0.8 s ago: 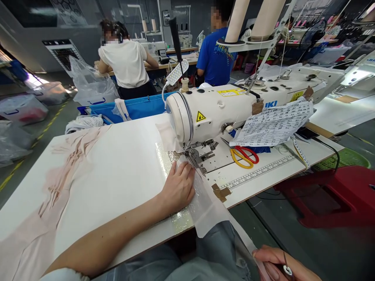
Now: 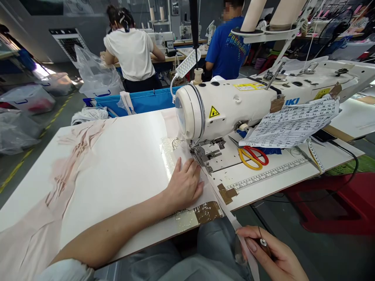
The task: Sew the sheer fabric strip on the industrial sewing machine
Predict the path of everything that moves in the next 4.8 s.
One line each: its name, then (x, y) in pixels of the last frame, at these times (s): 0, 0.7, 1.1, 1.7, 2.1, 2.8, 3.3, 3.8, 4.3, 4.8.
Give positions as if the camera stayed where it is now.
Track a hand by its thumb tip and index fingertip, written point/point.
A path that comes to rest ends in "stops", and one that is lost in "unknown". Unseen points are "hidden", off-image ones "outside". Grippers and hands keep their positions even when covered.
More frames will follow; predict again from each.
sheer pale pink fabric piece: (210, 190) (210, 183) (210, 184) (212, 192) (210, 193) (210, 191) (210, 189) (205, 201) (209, 187) (203, 183)
wooden-handled awl: (262, 240) (239, 215) (236, 208) (243, 224) (240, 222) (241, 224) (243, 233) (226, 197) (213, 171) (205, 166)
left hand: (202, 181)/(200, 168) (203, 180)/(200, 167) (195, 173)/(197, 162) (193, 170)/(195, 162) (191, 165)/(195, 158) (197, 174)/(199, 165) (197, 172)/(197, 162) (187, 158)/(191, 161) (192, 156)/(191, 158) (194, 156)/(192, 157)
right hand: (251, 238)/(238, 236) (229, 215)/(219, 210) (226, 208)/(218, 199) (233, 224)/(225, 227) (231, 220)/(223, 225) (229, 222)/(221, 226) (231, 224)/(221, 231) unknown

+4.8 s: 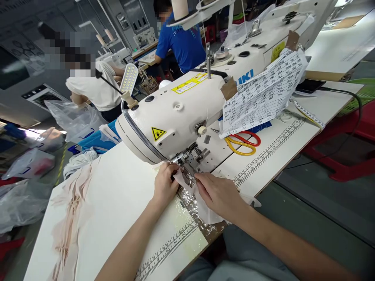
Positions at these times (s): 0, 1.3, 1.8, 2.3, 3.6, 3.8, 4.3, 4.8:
sheer pale pink fabric piece: (198, 197) (209, 216) (223, 213) (223, 212) (209, 201) (208, 202) (204, 205) (198, 211)
wooden-handled awl: (193, 177) (244, 244) hidden hidden (219, 201) (218, 200) (208, 192) (203, 188)
left hand: (180, 170)/(180, 171) (180, 182)/(186, 176) (187, 188)/(190, 175) (187, 188)/(187, 173) (182, 182)/(185, 171) (181, 182)/(186, 173) (182, 184)/(186, 175) (182, 182)/(184, 172)
right hand: (200, 181)/(194, 177) (244, 243)/(230, 240) unknown

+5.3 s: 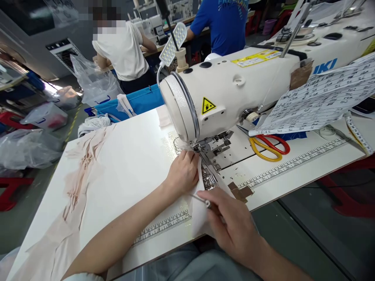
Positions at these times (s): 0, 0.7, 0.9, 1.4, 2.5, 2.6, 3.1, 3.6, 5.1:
sheer pale pink fabric piece: (199, 205) (202, 185) (202, 185) (201, 183) (200, 183) (201, 183) (201, 183) (201, 184) (215, 200)
wooden-handled awl: (205, 201) (213, 168) (212, 168) (212, 167) (211, 167) (212, 167) (210, 167) (212, 168) (239, 211)
left hand: (197, 165)/(198, 158) (194, 154)/(196, 158) (193, 154)/(196, 157) (193, 154)/(195, 157) (193, 154)/(195, 157) (193, 154)/(196, 156) (195, 156)/(196, 155) (195, 153)/(192, 156) (195, 175)/(207, 162)
right hand: (211, 208)/(198, 198) (220, 174)/(213, 167) (219, 173)/(213, 166) (218, 172)/(211, 166) (217, 171)/(211, 164) (218, 171)/(212, 164) (215, 172)/(211, 164) (216, 173)/(212, 165) (250, 216)/(236, 205)

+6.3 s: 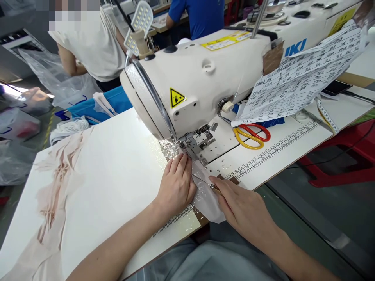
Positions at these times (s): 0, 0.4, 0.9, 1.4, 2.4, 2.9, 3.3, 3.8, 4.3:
sheer pale pink fabric piece: (203, 190) (201, 188) (193, 180) (194, 178) (196, 173) (195, 172) (180, 157) (171, 151) (162, 141)
wooden-handled awl: (212, 187) (206, 184) (199, 177) (203, 182) (231, 178) (232, 178) (232, 178) (232, 178) (202, 178)
left hand: (192, 177)/(191, 159) (193, 179)/(192, 161) (185, 169)/(185, 154) (187, 171)/(189, 158) (190, 176)/(191, 161) (191, 178)/(192, 162) (194, 178)/(193, 162) (194, 178)/(192, 161) (188, 168)/(186, 156)
right hand: (222, 189)/(211, 178) (218, 187)/(206, 177) (208, 180)/(199, 172) (213, 187)/(203, 179) (231, 181)/(226, 176) (231, 182)/(225, 179) (231, 181)/(225, 177) (230, 183)/(225, 177) (208, 183)/(198, 172)

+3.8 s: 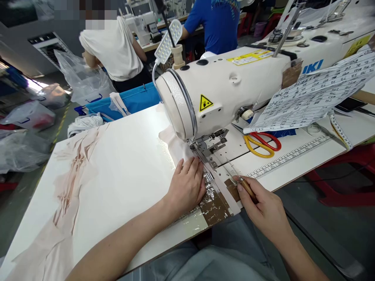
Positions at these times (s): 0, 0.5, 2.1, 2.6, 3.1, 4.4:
sheer pale pink fabric piece: (183, 151) (175, 142) (168, 132) stops
sheer pale pink fabric piece: hidden hidden hidden (37, 280) (52, 279) (159, 244)
wooden-handled awl: (243, 183) (214, 179) hidden hidden hidden (225, 246)
left hand: (205, 179)/(202, 163) (199, 169)/(197, 157) (178, 182)/(186, 173) (56, 247)/(60, 242) (64, 243)/(71, 241) (146, 177)/(150, 176)
right hand: (241, 187)/(235, 181) (220, 184)/(210, 174) (206, 196)/(197, 183) unknown

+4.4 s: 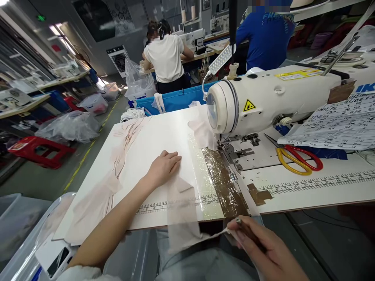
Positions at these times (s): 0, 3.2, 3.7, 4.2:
sheer pale pink fabric piece: (183, 211) (238, 203) (239, 198) (236, 187)
wooden-handled awl: (242, 226) hidden hidden (295, 245)
left hand: (177, 160)/(179, 162) (224, 169)/(223, 154) (226, 171)/(228, 161) (231, 176)/(227, 162)

